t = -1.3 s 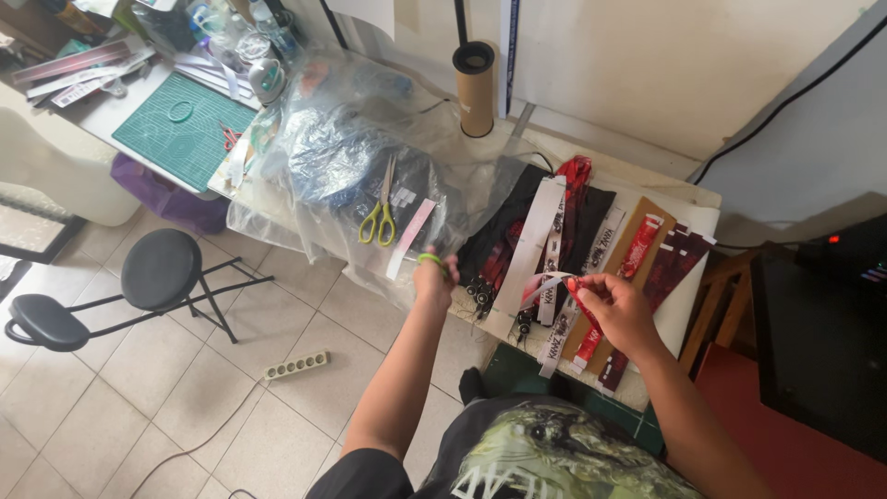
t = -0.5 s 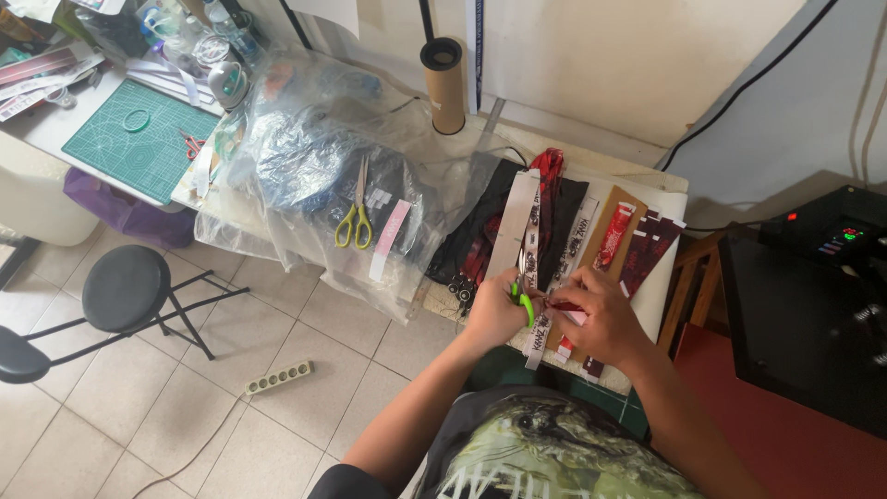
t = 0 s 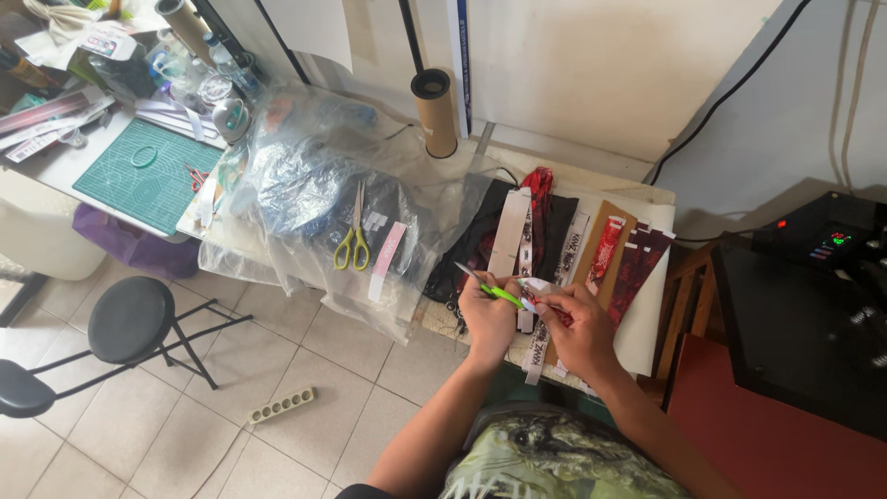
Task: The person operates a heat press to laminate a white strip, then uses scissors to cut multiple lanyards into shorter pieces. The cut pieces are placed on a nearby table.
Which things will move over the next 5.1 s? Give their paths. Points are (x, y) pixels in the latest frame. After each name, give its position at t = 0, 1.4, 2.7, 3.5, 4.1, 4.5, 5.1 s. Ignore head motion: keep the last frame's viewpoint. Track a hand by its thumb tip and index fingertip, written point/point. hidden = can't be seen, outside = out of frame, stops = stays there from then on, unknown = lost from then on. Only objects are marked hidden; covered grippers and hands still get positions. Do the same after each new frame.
bright green-handled scissors: (495, 290) (521, 362) (506, 377) (507, 316) (493, 310) (480, 301) (558, 380)
red printed lanyard strip: (552, 305) (565, 329) (548, 364) (555, 321) (547, 332) (536, 317) (547, 312)
narrow pale pink paper strip: (536, 286) hidden hidden hidden hidden (589, 329) (529, 268)
left hand: (516, 281)/(504, 287) (527, 382)/(510, 364) (513, 402)/(495, 393) (541, 325)/(517, 314) (503, 341)/(521, 312) (494, 304)/(490, 288) (558, 379)/(569, 358)
right hand: (538, 309)/(541, 300) (551, 341)/(551, 310) (560, 364)/(544, 348) (558, 332)/(543, 307) (566, 316)/(554, 318) (604, 273)/(592, 281) (561, 275)/(529, 285)

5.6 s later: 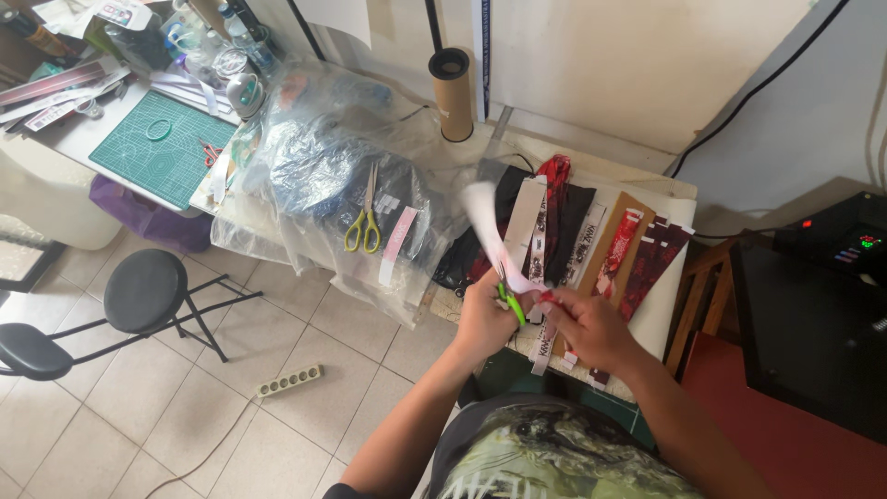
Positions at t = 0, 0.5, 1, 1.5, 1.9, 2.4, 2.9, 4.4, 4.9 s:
bright green-handled scissors: (509, 297) (428, 242) (376, 228) (462, 284) (413, 297) (277, 226) (291, 237) (491, 304) (475, 280)
red printed lanyard strip: (547, 298) (572, 305) (602, 303) (553, 283) (489, 259) (318, 167) (299, 197) (334, 192) (334, 192)
narrow pale pink paper strip: (493, 244) (434, 221) (391, 215) (391, 199) stops
left hand: (535, 294)/(526, 277) (445, 241)/(437, 236) (405, 225)/(392, 221) (478, 278)/(478, 262) (433, 299)/(436, 283) (298, 213)/(291, 204) (304, 226)/(292, 219) (495, 311)/(486, 297) (498, 287)/(485, 281)
right hand: (548, 310)/(540, 311) (576, 313)/(565, 320) (602, 306)/(585, 304) (560, 280)/(549, 273) (545, 229)/(543, 222) (382, 128)/(385, 115) (433, 255)/(434, 243) (551, 356)/(562, 343) (556, 382)/(568, 371)

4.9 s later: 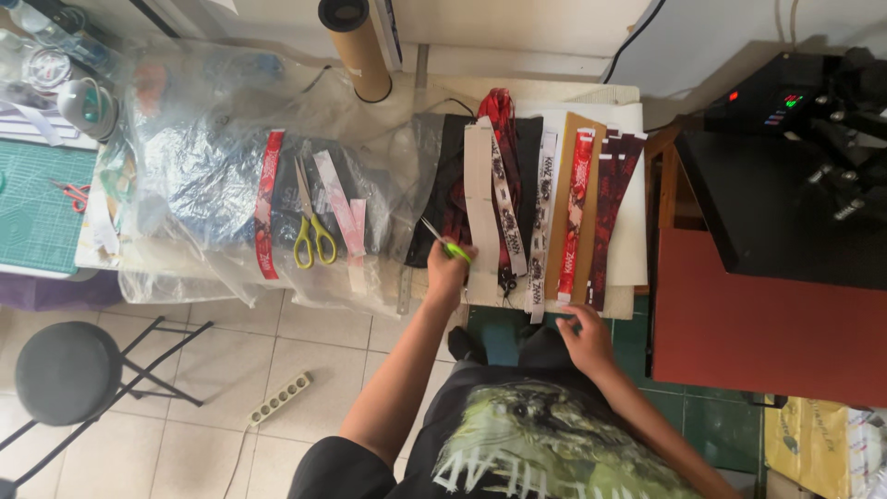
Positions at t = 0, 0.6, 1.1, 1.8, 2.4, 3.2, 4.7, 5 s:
bright green-handled scissors: (449, 245) (464, 234) (517, 277) (545, 269) (571, 270) (524, 328) (513, 278) (508, 274)
wide white paper strip with maroon lanyard: (481, 208) (536, 237) (550, 235) (583, 196) (581, 194) (559, 216) (549, 239) (543, 244)
left hand: (474, 246)/(460, 243) (495, 226)/(476, 223) (548, 244)/(523, 252) (578, 238)/(553, 233) (595, 257)/(582, 225) (561, 334)/(553, 320) (555, 268)/(513, 271) (554, 261)/(515, 263)
right hand: (556, 318)/(563, 304) (544, 230)/(537, 221) (556, 223)/(563, 175) (611, 201)/(597, 184) (584, 207)/(551, 204) (546, 252)/(544, 235) (559, 238)/(546, 227) (552, 254)/(539, 227)

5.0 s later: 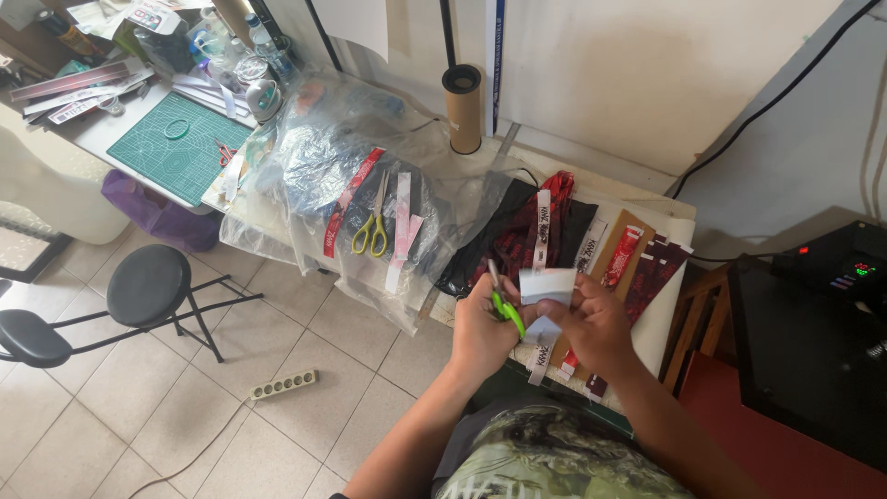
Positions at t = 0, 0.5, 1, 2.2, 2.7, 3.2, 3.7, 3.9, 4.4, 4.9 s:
bright green-handled scissors: (503, 304) (509, 328) (516, 328) (353, 220) (412, 236) (497, 291) (512, 278) (509, 275) (549, 395) (545, 365)
wide white paper strip with maroon lanyard: (546, 297) (530, 297) (535, 305) (631, 322) (621, 332) (544, 311) (571, 284) (566, 280) (601, 369) (630, 370)
left hand: (544, 306)/(512, 297) (518, 311)/(511, 311) (519, 325)/(523, 310) (371, 224)/(357, 215) (435, 239)/(418, 223) (528, 299)/(525, 280) (548, 284)/(536, 269) (552, 281)/(540, 266) (585, 414)/(586, 357) (564, 380)/(561, 385)
right hand: (549, 305)/(547, 281) (534, 314)/(533, 304) (538, 315)/(536, 304) (630, 314)/(633, 303) (617, 337)/(624, 322) (554, 318)/(554, 305) (601, 309)/(575, 281) (551, 324)/(564, 292) (573, 317)/(569, 298) (596, 326)/(617, 307)

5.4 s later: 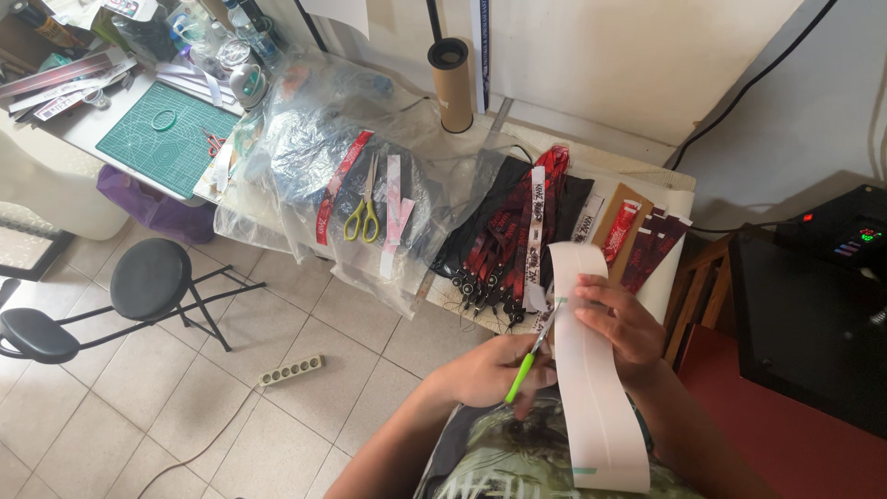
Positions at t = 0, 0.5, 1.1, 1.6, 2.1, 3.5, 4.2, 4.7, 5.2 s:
bright green-handled scissors: (529, 358) (519, 368) (517, 372) (533, 334) (537, 338) (490, 298) (514, 300) (508, 292) (485, 285)
wide white paper strip with maroon lanyard: (589, 363) (583, 374) (571, 389) (628, 367) (661, 325) (550, 281) (555, 275) (559, 283) (529, 271)
left hand: (554, 379)/(561, 372) (539, 388)/(527, 389) (533, 394)/(534, 396) (567, 342)/(536, 328) (570, 348)/(543, 339) (524, 311)/(510, 292) (534, 311)/(511, 298) (512, 300)/(502, 281) (523, 284)/(496, 278)
right hand: (561, 331)/(579, 311) (567, 335)/(568, 330) (552, 346)/(562, 335) (575, 312)/(581, 308) (586, 320)/(588, 315) (549, 317)/(537, 313) (547, 320)/(544, 312) (548, 327)/(541, 314) (557, 309)/(542, 303)

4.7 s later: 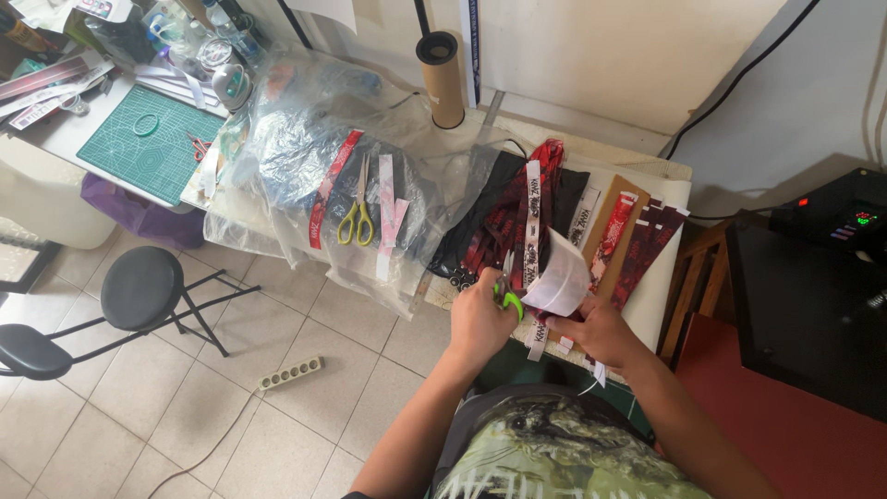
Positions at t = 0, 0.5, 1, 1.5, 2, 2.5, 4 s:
bright green-handled scissors: (507, 291) (484, 286) (484, 298) (493, 347) (506, 344) (490, 285) (513, 267)
wide white paper strip with maroon lanyard: (559, 280) (529, 270) (567, 273) (580, 272) (575, 283) (545, 272) (536, 283)
left hand: (511, 299)/(501, 281) (523, 284)/(496, 278) (495, 283)/(485, 290) (518, 361)/(511, 356) (530, 362)/(517, 357) (525, 285)/(499, 283) (549, 278)/(525, 267)
right hand: (549, 324)/(541, 311) (558, 307)/(542, 301) (563, 278)/(559, 266) (591, 272)/(589, 255) (582, 279)/(572, 279) (561, 271)/(570, 252) (581, 299)/(557, 279)

